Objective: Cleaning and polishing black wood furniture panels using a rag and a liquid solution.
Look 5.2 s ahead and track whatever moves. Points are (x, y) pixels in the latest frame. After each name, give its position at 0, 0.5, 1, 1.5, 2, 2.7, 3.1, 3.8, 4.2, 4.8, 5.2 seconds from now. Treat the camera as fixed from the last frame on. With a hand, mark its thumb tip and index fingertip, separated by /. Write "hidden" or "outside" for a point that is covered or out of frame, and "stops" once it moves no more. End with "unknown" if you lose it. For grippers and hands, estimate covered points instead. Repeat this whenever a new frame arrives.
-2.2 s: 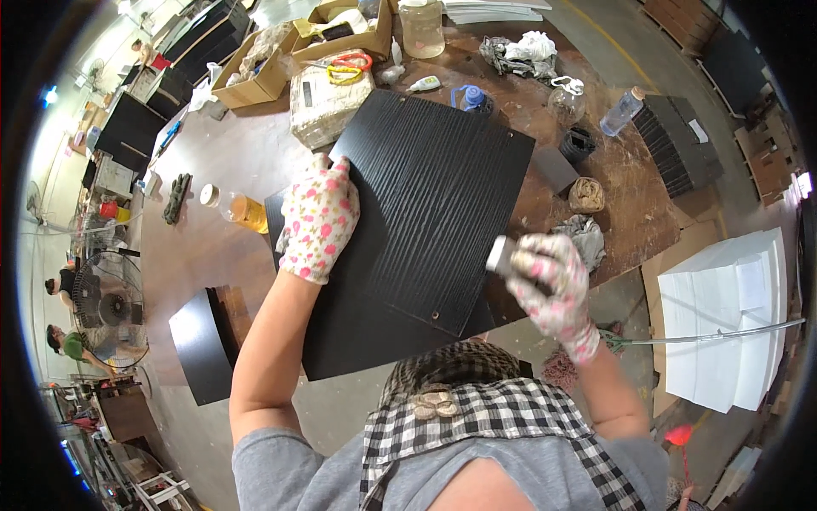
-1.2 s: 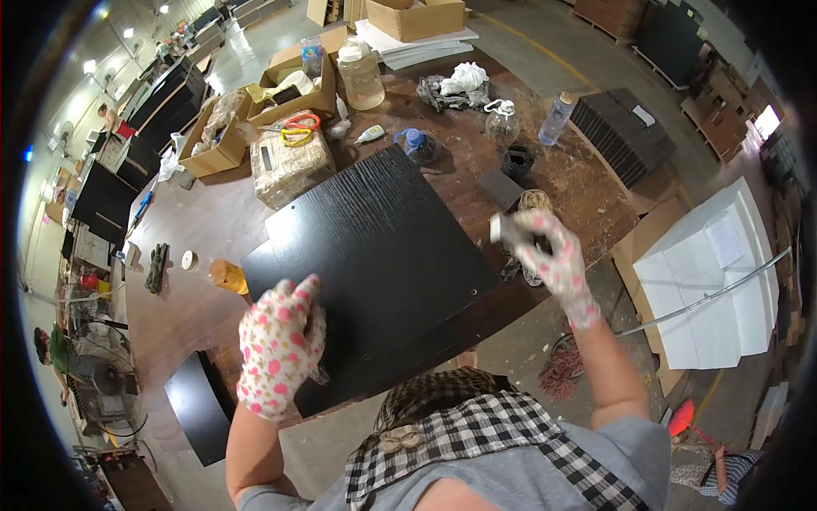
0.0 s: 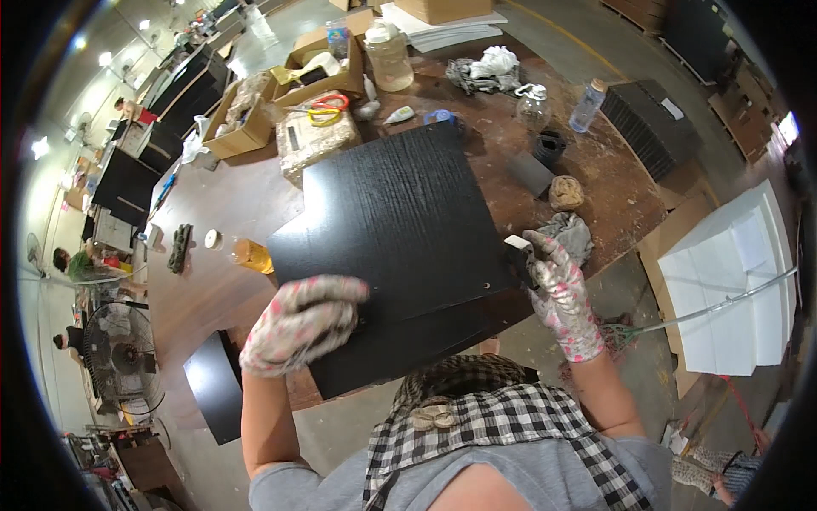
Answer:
black wood-grain panel: (398, 224) (408, 220) (410, 240) (400, 267) (394, 266) (401, 271) (401, 266) (401, 266) (395, 257) (390, 247) (335, 248)
black-stained sponge block: (521, 255) (524, 245) (513, 159) (484, 269) (505, 176) (488, 238) (467, 339) (566, 249) (561, 191) hidden hidden
stained grey rag: (319, 330) (312, 295) (306, 265) (302, 238) (304, 235) (308, 226) (312, 218) (315, 219) (302, 239) (365, 323) (414, 380)
left hand: (335, 313)/(356, 296) (347, 169)/(335, 150) (329, 226)/(315, 224) (395, 175)/(385, 154) (394, 183)/(390, 159) (395, 174)/(393, 155) (397, 170)/(393, 153) (394, 171)/(393, 153) (390, 178)/(393, 160) (339, 364)/(326, 346) (432, 390)/(406, 359)
right hand: (539, 266)/(532, 235) (539, 246)/(530, 228) (515, 148)/(502, 135) (491, 294)/(487, 269) (504, 202)/(506, 181) (490, 278)/(492, 252) (478, 358)/(473, 343) (562, 259)/(572, 244) (555, 181)/(556, 167) (470, 170)/(444, 165) (418, 164)/(384, 165)

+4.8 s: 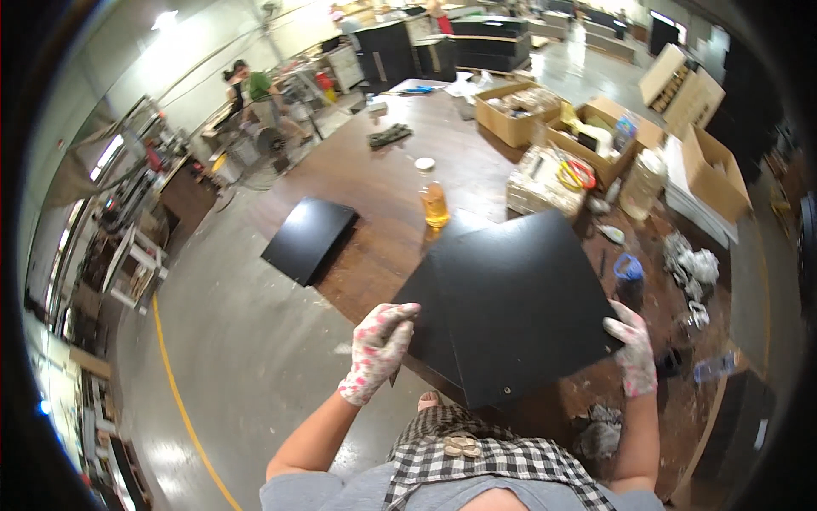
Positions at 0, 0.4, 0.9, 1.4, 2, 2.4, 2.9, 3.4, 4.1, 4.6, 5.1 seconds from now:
black wood-grain panel: (517, 304) (490, 263) (333, 240) (316, 246) (305, 235) stops
stained grey rag: (450, 324) (426, 386) (330, 323) (291, 300) (368, 227) (523, 274) (554, 283) (590, 384) (465, 270) stops
left hand: (411, 322)/(418, 305) (433, 402)/(444, 370) (293, 278)/(307, 278) (283, 268)/(287, 264) (333, 196)/(344, 172) (446, 273)/(441, 228) (442, 272)/(445, 238) (430, 261)/(434, 215) (457, 283)/(463, 239) (589, 433)/(607, 412) (581, 430)/(598, 415)
right hand: (612, 320)/(602, 298) (592, 282)/(575, 259) (418, 259)/(421, 221) (502, 268)/(511, 247) (407, 275)/(432, 229) (507, 277)/(508, 255) (545, 298)/(549, 281) (581, 393)/(601, 372) (671, 372)/(690, 356) (669, 369)/(679, 356) (672, 381)/(680, 361)

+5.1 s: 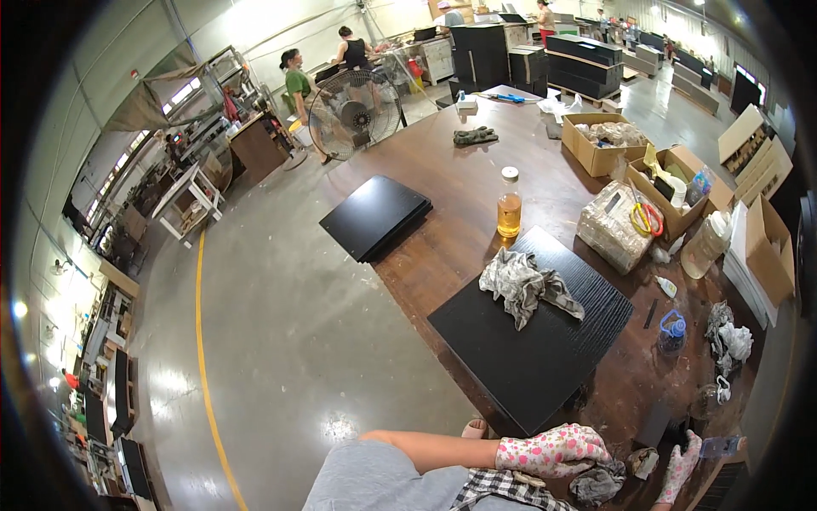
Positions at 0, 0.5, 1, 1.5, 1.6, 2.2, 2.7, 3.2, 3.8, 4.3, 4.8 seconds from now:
black-stained sponge block: (646, 462) (646, 462) (646, 462) (646, 462) (646, 462) (646, 462) (646, 462) (646, 462) (640, 467) (649, 441) (653, 440)
flat metal scraper blade: hidden hidden (677, 438) (666, 442) (665, 442) (660, 416) (683, 343) (687, 356) stops
left hand: (587, 470)/(606, 460) (603, 477)/(615, 469) (613, 432)/(624, 427) (652, 436)/(663, 430) (650, 435)/(661, 430) (623, 433)/(633, 429) (605, 435)/(615, 430) (606, 431)/(615, 428) (619, 485)/(652, 458) (647, 450)/(649, 426) (643, 443)/(651, 422)
right hand: (678, 449)/(691, 431) (674, 441)/(682, 429) (683, 454)/(683, 450) (683, 459)/(684, 455) (682, 457)/(683, 453) (680, 432)/(685, 423) (699, 360)/(702, 352) (696, 410)/(701, 403) (671, 429)/(671, 429) (677, 434)/(679, 436) (685, 445)/(684, 443)

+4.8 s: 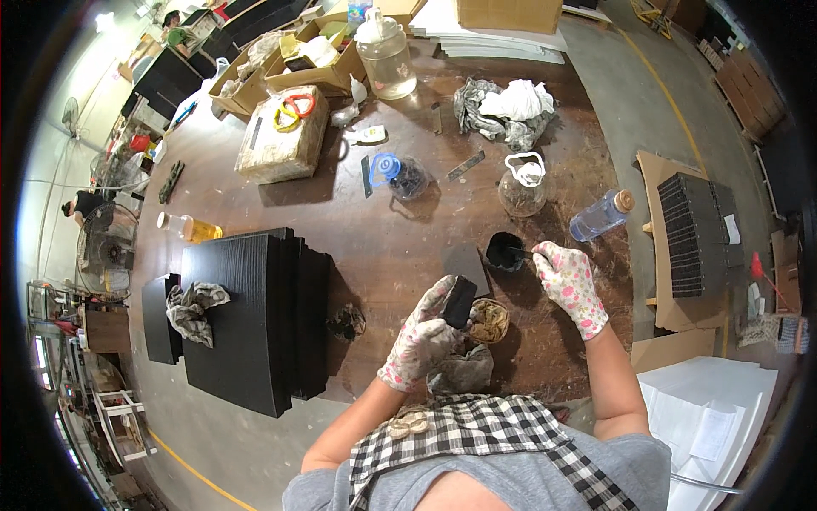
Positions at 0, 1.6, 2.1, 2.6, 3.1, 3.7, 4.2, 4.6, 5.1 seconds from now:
black-stained sponge block: (458, 301) (472, 296) (461, 292) (481, 274) (476, 277) (479, 283) (465, 290) (462, 291) (469, 300)
flat metal scraper blade: (521, 250) (505, 298) (510, 245) (506, 252) (519, 261) (511, 286) (491, 307) (493, 311) (502, 294)
left hand: (445, 316)/(450, 278) (445, 295)/(459, 271) (442, 295)/(455, 275) (463, 276)/(474, 256) (455, 274)/(467, 257) (456, 285)/(470, 263) (445, 288)/(456, 267) (441, 292)/(456, 270) (453, 304)/(464, 278)
right hand: (537, 257)/(535, 254) (525, 325)/(514, 313) (522, 250)/(520, 242) (519, 256)/(516, 253) (546, 264)/(538, 257) (537, 314)/(528, 297) (516, 332)/(506, 323) (521, 338)/(516, 324) (529, 290)/(515, 283)

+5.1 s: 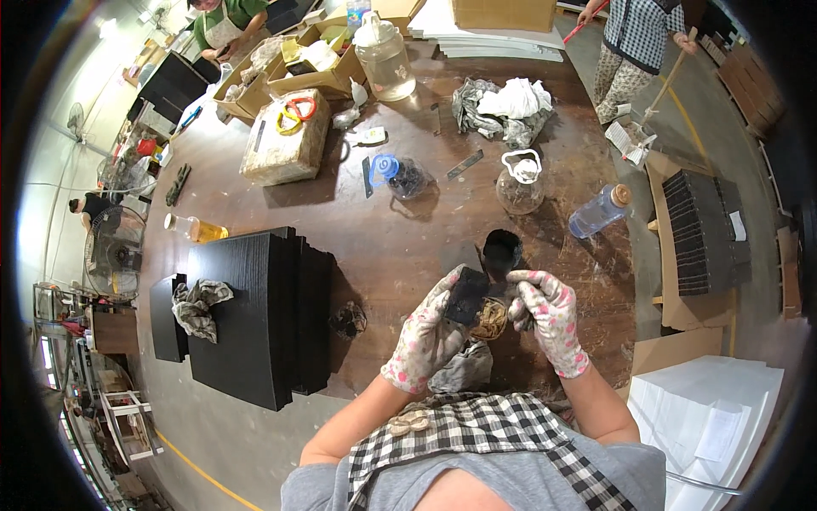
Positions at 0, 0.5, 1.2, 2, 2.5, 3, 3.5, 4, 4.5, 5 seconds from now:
black-stained sponge block: (466, 296) (465, 303) (451, 310) (449, 299) (452, 298) (449, 306) (449, 306) (452, 305) (451, 302) (383, 291)
flat metal scraper blade: (499, 290) (496, 287) (481, 295) (480, 318) (486, 300) (490, 285) (478, 298) (488, 292) (480, 302) (509, 277)
left hand: (450, 300)/(461, 275) (459, 314)/(467, 281) (429, 306)/(451, 287) (426, 302)/(442, 274) (432, 301)/(446, 279) (430, 303)/(445, 284) (432, 310)/(446, 289) (435, 305)/(448, 283) (439, 312)/(447, 283) (370, 289)/(381, 276)
right hand: (526, 286)/(512, 279) (521, 279)/(508, 274) (514, 319)/(506, 308) (510, 307)/(496, 303) (511, 287)/(497, 284) (524, 277)/(509, 271) (498, 289)/(486, 287) (510, 280)/(500, 281) (498, 295)/(485, 296) (534, 277)/(524, 272)

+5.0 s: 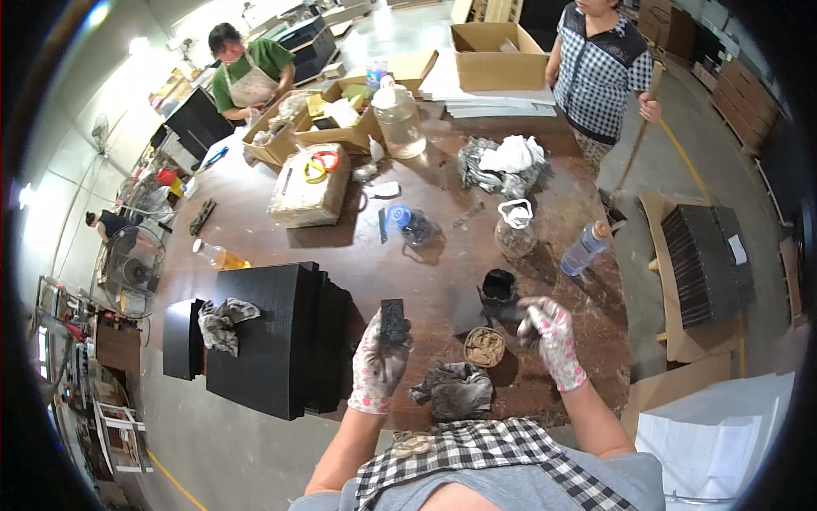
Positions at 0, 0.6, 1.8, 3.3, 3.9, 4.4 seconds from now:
black wood-grain panel: (253, 337) (253, 337) (253, 337) (265, 339) (271, 347) (277, 347)
black-stained sponge block: (393, 322) (440, 339) (282, 354) (328, 261) (320, 364) (314, 440)
stained grey rag: (223, 323) (223, 323) (253, 315) (276, 273) (280, 271) (281, 266)
left hand: (382, 319)/(392, 310) (419, 345)/(431, 317) (254, 342)/(240, 307) (269, 280)/(268, 261) (273, 275)/(272, 256) (271, 274)/(272, 255)
right hand: (528, 309)/(518, 305) (484, 335)/(476, 319) (280, 353)/(277, 321) (327, 273)/(328, 251) (325, 382)/(316, 355) (315, 451)/(313, 438)

